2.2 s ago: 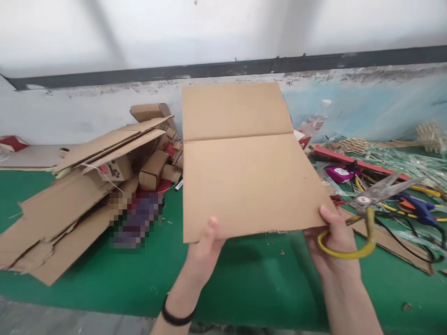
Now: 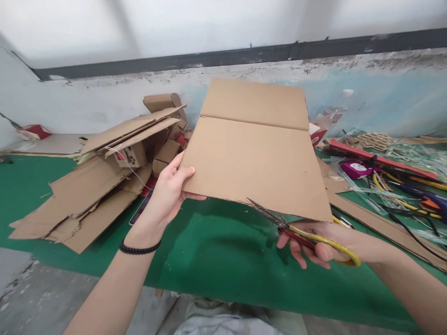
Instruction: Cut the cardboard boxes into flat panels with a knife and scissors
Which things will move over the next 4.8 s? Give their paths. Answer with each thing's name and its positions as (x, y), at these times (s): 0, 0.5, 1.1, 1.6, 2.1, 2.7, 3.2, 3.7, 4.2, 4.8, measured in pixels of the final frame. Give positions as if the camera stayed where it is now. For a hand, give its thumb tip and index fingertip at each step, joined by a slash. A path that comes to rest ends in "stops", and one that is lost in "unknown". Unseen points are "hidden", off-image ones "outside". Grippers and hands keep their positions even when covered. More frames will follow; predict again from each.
creased cardboard sheet: (254, 130) (252, 134) (268, 146) (247, 131) (260, 104) (182, 121) (158, 156) (169, 156) (166, 157) (154, 160)
scissors with red and yellow handles: (297, 232) (294, 230) (281, 241) (291, 256) (301, 238) (292, 228) (281, 228) (281, 231) (281, 234) (280, 234)
left hand: (200, 168)/(198, 149) (202, 168)/(201, 149) (209, 174)/(208, 155) (195, 169)/(194, 152) (246, 190)/(226, 175) (247, 228)/(207, 205) (248, 249)/(221, 220) (243, 238)/(223, 214) (245, 246)/(223, 221) (250, 254)/(222, 224)
right hand: (315, 254)/(282, 248) (296, 237)/(290, 260) (284, 253)/(273, 267) (313, 280)/(278, 277) (287, 250)/(274, 229) (283, 243)/(263, 201) (269, 239)/(246, 215) unknown

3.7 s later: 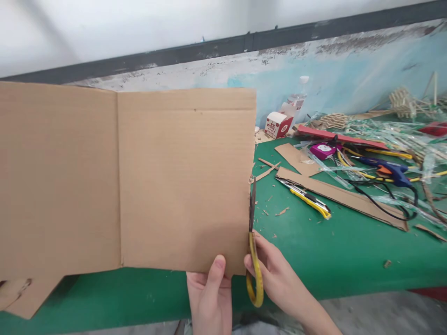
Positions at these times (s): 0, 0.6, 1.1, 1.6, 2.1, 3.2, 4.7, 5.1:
creased cardboard sheet: (122, 180) (119, 181) (102, 189) (116, 199) (127, 201) (136, 199) hidden (186, 147)
scissors with red and yellow handles: (260, 236) (261, 238) (259, 240) (273, 236) (264, 240) (272, 226) (365, 186) (328, 184)
left hand: (222, 255)/(202, 228) (225, 262)/(203, 236) (231, 270)/(202, 239) (228, 278)/(203, 254) (226, 273)/(202, 250) (227, 276)/(207, 258) unknown

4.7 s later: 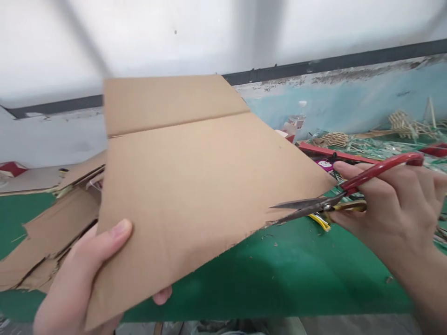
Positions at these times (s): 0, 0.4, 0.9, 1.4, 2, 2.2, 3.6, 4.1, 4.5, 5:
creased cardboard sheet: hidden (202, 158) (194, 159) (202, 156) (196, 155) (195, 158) (188, 139) (205, 180) (200, 200) (219, 215)
scissors with red and yellow handles: (342, 194) (303, 191) (277, 190) (269, 195) (280, 175) (278, 178) (298, 218) (284, 201) (272, 174) (272, 174)
right hand: (314, 191)/(337, 169) (307, 182)/(309, 174) (289, 183)/(305, 184) (287, 186)/(299, 188) (300, 172)/(314, 181) (300, 171)/(313, 183) (290, 211)/(291, 207) (294, 213)/(299, 207) unknown

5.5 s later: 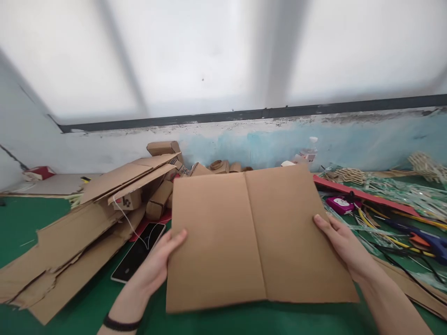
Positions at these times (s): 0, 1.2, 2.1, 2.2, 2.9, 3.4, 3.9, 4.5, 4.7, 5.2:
creased cardboard sheet: (255, 234) (231, 243) (230, 255) (232, 258) (247, 243) (264, 249) (267, 251) stops
yellow utility knife: (302, 253) (302, 253) (302, 253) (302, 253) (308, 231) (282, 226) (219, 233) (209, 235) (210, 235) (216, 235)
left hand: (186, 227)/(188, 221) (185, 229)/(183, 217) (188, 228)/(190, 223) (191, 228)/(192, 224) (208, 210)/(210, 207) (216, 218)/(217, 212) (254, 304)/(253, 271) (251, 298)/(252, 270) (249, 297)/(252, 269) (249, 295)/(250, 266)
right hand: (310, 215)/(302, 208) (345, 266)/(327, 236) (307, 234)/(303, 225) (308, 227)/(303, 222) (323, 238)/(325, 232) (311, 236)/(309, 224) (242, 238)/(247, 239) (230, 240)/(239, 242) stops

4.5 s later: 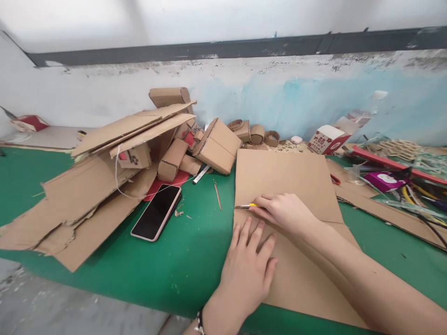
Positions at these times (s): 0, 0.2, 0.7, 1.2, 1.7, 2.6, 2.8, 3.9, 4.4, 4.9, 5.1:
yellow utility knife: (254, 206) (253, 206) (252, 206) (252, 206) (253, 207) (258, 208) (262, 208) (277, 211) (284, 212) (289, 212) (293, 213)
left hand: (275, 262)/(276, 236) (273, 260)/(276, 236) (272, 259)/(274, 234) (267, 258)/(265, 226) stops
right hand: (252, 207)/(259, 209) (251, 208)/(259, 208) (251, 208)/(261, 210) (254, 208)/(260, 210) (256, 209)/(262, 212) (264, 211)/(267, 213) (271, 211)/(269, 213) (279, 213)/(283, 214) (284, 211)/(290, 213) (289, 212)/(295, 214) (292, 213)/(299, 215)

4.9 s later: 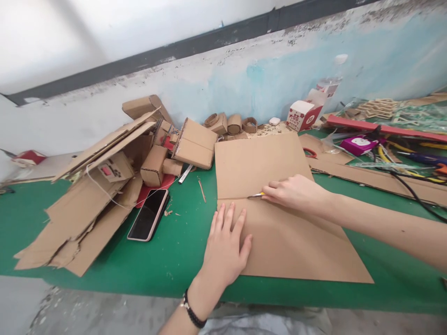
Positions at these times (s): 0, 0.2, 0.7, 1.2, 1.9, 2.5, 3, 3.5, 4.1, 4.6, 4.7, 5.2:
creased cardboard sheet: (268, 198) (268, 198) (268, 198) (268, 198) (268, 198) (268, 198) (265, 198) (259, 207) stops
yellow utility knife: (263, 195) (266, 194) (270, 194) (277, 194) (286, 193) (292, 193) (291, 196) (283, 205) (287, 206) (294, 207) (294, 207) (302, 208)
right hand: (266, 195)/(274, 195) (269, 195)/(277, 195) (275, 195)/(283, 196) (281, 195)/(290, 195) (289, 193)/(299, 194) (296, 193)/(305, 194) (295, 196)/(304, 199) (287, 206)/(295, 210) (294, 208)/(303, 212) (300, 208)/(311, 212) (300, 209)/(312, 212) (309, 211)/(322, 214)

